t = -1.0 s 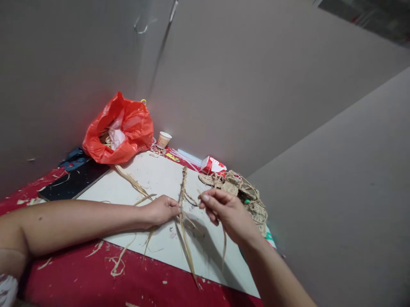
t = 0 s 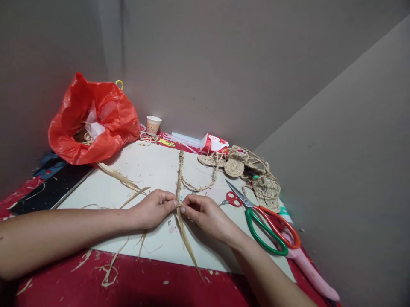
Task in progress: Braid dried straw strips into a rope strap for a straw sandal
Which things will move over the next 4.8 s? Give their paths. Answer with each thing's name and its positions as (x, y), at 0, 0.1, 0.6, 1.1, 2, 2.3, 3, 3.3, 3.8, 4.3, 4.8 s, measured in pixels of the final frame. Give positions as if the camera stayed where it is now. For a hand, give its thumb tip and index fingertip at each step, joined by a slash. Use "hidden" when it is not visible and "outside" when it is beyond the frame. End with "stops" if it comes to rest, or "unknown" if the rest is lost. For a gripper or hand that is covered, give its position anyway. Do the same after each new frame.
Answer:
narrow straw strip: (186, 208) (185, 206) (200, 221) (219, 240) (211, 237) (216, 235) hidden hidden hidden hidden hidden
left hand: (181, 205)/(176, 215) (182, 204)/(177, 215) (184, 205)/(173, 215) (188, 201)/(179, 212) (179, 205)/(168, 208) (176, 206)/(167, 208) (183, 206)/(174, 211) (182, 206)/(180, 215) (184, 199)/(178, 209) (184, 201)/(181, 204) (179, 200)/(181, 205)
right hand: (181, 207)/(185, 215) (182, 208)/(183, 213) (186, 210)/(187, 221) (188, 205)/(193, 217) (185, 208)/(192, 217) (186, 204)/(192, 212) (186, 217)/(181, 222) (183, 226)/(174, 225) (197, 192)/(193, 191) (179, 200)/(183, 217) (179, 199)/(185, 215)

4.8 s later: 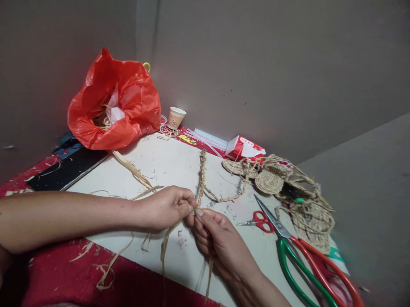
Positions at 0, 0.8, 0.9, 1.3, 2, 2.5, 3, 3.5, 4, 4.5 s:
left hand: (196, 209)/(196, 216) (185, 242)/(191, 237) (191, 256)/(187, 255) (194, 214)/(198, 220) (197, 218)/(195, 232) (196, 217)/(188, 223) (198, 222)/(191, 227) (207, 218)/(195, 227) (201, 221)/(193, 229) (186, 195)/(175, 200)
right hand: (196, 208)/(199, 228) (193, 211)/(195, 229) (195, 209)/(195, 226) (197, 210)/(198, 228) (195, 219)/(193, 232) (198, 219)/(208, 239) (181, 237)/(182, 246) (209, 207)/(198, 212) (196, 211)/(210, 234) (202, 210)/(217, 231)

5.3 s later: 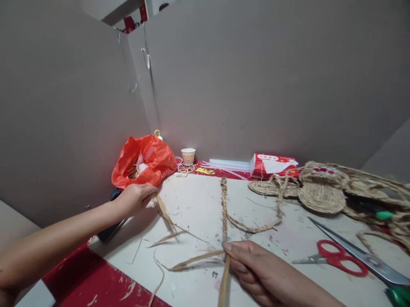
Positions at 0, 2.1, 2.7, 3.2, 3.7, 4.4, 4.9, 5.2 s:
braided straw rope: (225, 223) hidden hidden (219, 227) (220, 237) (220, 238) (218, 231) (219, 228)
wide straw strip: (163, 210) (150, 208) (146, 215) (146, 215) (144, 215) (118, 213) stops
short thin straw strip: (167, 238) (156, 229) (144, 267) stops
left hand: (152, 196)/(157, 198) (145, 200)/(144, 199) (126, 213)/(127, 211) (116, 226)/(117, 230) (131, 225)/(128, 227) (115, 227)/(117, 221) (123, 250)/(122, 254) (141, 258)/(137, 262)

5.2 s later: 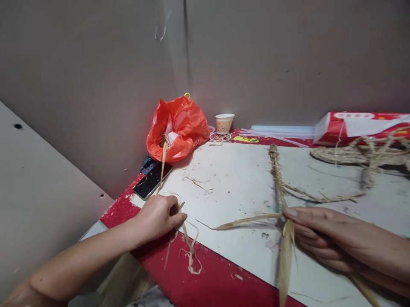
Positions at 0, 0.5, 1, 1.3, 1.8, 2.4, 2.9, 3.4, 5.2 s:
braided straw rope: (281, 189) (282, 188) (284, 190) (286, 192) (294, 192) (288, 189) (284, 185) (281, 189) (289, 184)
short thin straw strip: (183, 223) (170, 208) (170, 200) (160, 188) (160, 182) (160, 180) (159, 180) (160, 200) hidden
left hand: (182, 213)/(177, 216) (179, 196)/(175, 197) (178, 195)/(178, 200) (166, 190)/(171, 184) (169, 171)/(168, 178) (167, 179)/(168, 182) (160, 179)/(159, 184) (159, 203)/(168, 202) unknown

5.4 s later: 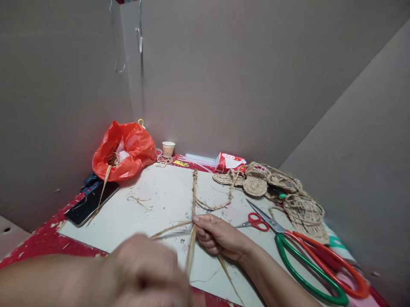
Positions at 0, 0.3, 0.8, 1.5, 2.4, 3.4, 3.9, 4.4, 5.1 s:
braided straw rope: (194, 202) (193, 201) (192, 200) (190, 201) (195, 209) (191, 204) (188, 206) (185, 209) (186, 210)
left hand: (182, 261)/(192, 279) (188, 218)/(184, 224) (189, 219)/(190, 225) (181, 222)/(186, 230) (192, 258)/(196, 229) (192, 221)/(188, 229) (192, 225)/(187, 231) (187, 229)/(180, 234) (189, 228)/(183, 234)
right hand: (193, 217)/(205, 234) (193, 215)/(204, 232) (193, 216)/(203, 233) (185, 216)/(194, 234) (190, 217)/(198, 234) (189, 216)/(197, 232) (187, 225)/(195, 238) (190, 229)/(198, 241) (187, 237)/(186, 237)

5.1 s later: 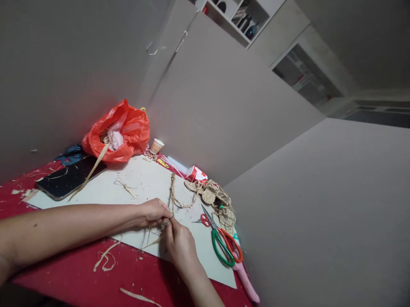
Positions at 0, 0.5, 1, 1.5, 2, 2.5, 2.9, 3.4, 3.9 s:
braided straw rope: (172, 203) (172, 203) (174, 197) (175, 201) (173, 203) (181, 195) (176, 201) stops
left hand: (175, 217)/(168, 221) (175, 218)/(170, 219) (176, 216)/(168, 217) (166, 216)/(165, 221) (163, 224)/(164, 222) (180, 214)/(178, 217) (175, 216)/(171, 222) (178, 220)/(171, 223) (175, 219)/(169, 224)
right hand: (169, 223)/(165, 224) (162, 253)/(161, 262) (171, 208)/(171, 221) (173, 212)/(175, 225) (170, 214)/(176, 229) (180, 212)/(180, 222) (178, 215)/(177, 224) (175, 221)/(173, 231) (174, 220)/(176, 233)

